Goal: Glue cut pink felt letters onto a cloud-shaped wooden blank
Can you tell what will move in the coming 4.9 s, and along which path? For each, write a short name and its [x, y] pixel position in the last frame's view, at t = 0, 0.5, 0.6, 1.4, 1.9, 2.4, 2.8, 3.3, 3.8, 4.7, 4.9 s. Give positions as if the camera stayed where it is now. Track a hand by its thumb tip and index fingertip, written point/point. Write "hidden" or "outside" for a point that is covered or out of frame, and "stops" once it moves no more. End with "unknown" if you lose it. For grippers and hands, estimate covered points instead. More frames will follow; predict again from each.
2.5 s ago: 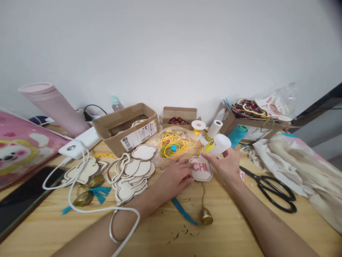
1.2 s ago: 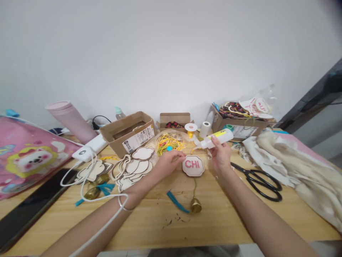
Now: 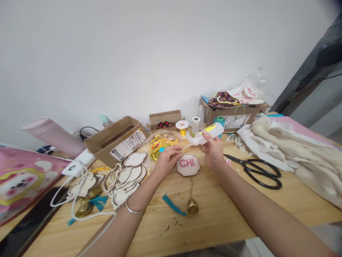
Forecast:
left hand: [181, 154]/[183, 156] [181, 156]/[183, 157] [181, 156]/[183, 157] [181, 156]/[183, 157] [182, 158]/[184, 158] [182, 157]/[184, 158] [183, 158]/[185, 158] [184, 158]/[186, 158] [185, 157]/[187, 158] [182, 158]/[187, 157] [184, 162]/[188, 162]

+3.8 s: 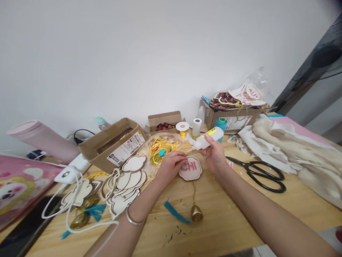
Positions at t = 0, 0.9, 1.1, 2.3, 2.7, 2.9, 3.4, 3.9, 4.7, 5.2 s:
left hand: [186, 161]/[189, 161] [184, 162]/[189, 161] [186, 166]/[190, 165] [184, 164]/[189, 162] [155, 140]/[154, 148] [166, 149]/[168, 151] [169, 151]/[170, 154] [168, 152]/[169, 155] unknown

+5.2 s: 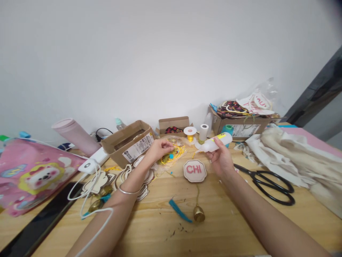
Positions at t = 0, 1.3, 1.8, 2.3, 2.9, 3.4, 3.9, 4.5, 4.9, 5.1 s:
white glue bottle with yellow label: [217, 142] [206, 144] [203, 147] [202, 148] [201, 148] [206, 145] [202, 147] [209, 143] [201, 147] [201, 148]
left hand: [175, 148]/[173, 148] [190, 184]/[190, 187] [192, 188]/[191, 192] [192, 187]/[191, 191] [192, 188]/[190, 192] [188, 175]/[190, 179] [186, 170]/[188, 171] [187, 172]/[189, 174] stops
right hand: [214, 138]/[214, 138] [193, 151]/[202, 145] [190, 154]/[198, 149] [189, 154]/[196, 149] [189, 154]/[196, 149] [193, 150]/[201, 145] [190, 153]/[196, 149] [194, 150]/[201, 144] [190, 154]/[196, 149] [189, 154]/[196, 148]

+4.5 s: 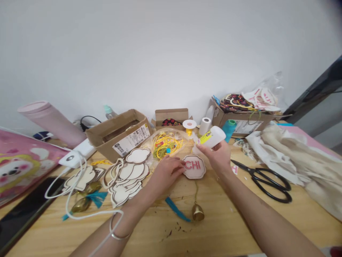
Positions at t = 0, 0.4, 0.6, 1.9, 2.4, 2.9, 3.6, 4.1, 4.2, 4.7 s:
white glue bottle with yellow label: [211, 138] [202, 142] [201, 143] [204, 142] [215, 137] [218, 136] stops
left hand: [185, 169]/[187, 170] [185, 169]/[187, 171] [186, 169]/[187, 171] [186, 171]/[186, 171] [187, 158]/[189, 160] [189, 158]/[192, 160] [186, 166]/[191, 163] [186, 167]/[190, 162] [185, 165]/[189, 159] [170, 150]/[170, 153]
right hand: [195, 145]/[201, 139] [189, 149]/[196, 144] [189, 149]/[196, 143] [190, 150]/[196, 144] [201, 140]/[208, 136] [206, 137]/[213, 134] stops

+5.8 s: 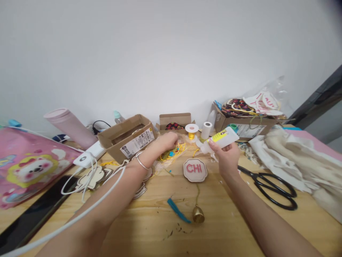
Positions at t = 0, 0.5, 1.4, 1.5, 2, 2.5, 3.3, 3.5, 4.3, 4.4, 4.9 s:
white glue bottle with yellow label: [222, 139] [211, 142] [206, 146] [206, 146] [207, 146] [204, 146] [203, 146] [200, 146] stops
left hand: [174, 144]/[177, 146] [169, 139]/[173, 140] [170, 152]/[169, 157] [171, 153]/[170, 157] [169, 148]/[167, 159] [189, 176]/[187, 181] [191, 177]/[189, 180] [191, 174]/[189, 177] stops
right hand: [209, 141]/[215, 138] [199, 146]/[206, 142] [192, 153]/[200, 146] [193, 153]/[200, 146] [194, 152]/[201, 147] [190, 153]/[197, 147] [189, 152]/[197, 147] [188, 153]/[195, 146] [187, 155]/[194, 149] stops

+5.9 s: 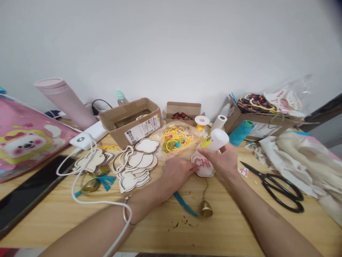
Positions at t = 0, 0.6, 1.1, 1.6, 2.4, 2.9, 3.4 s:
white glue bottle with yellow label: [215, 141] [228, 137] [233, 135] [234, 135] stops
left hand: [199, 168]/[195, 171] [197, 160]/[196, 162] [198, 154]/[197, 159] [193, 160]/[194, 156] [197, 170]/[195, 159] [196, 172]/[195, 158] [197, 173]/[196, 158]
right hand: [198, 148]/[205, 143] [211, 140]/[219, 136] [218, 139]/[224, 135] stops

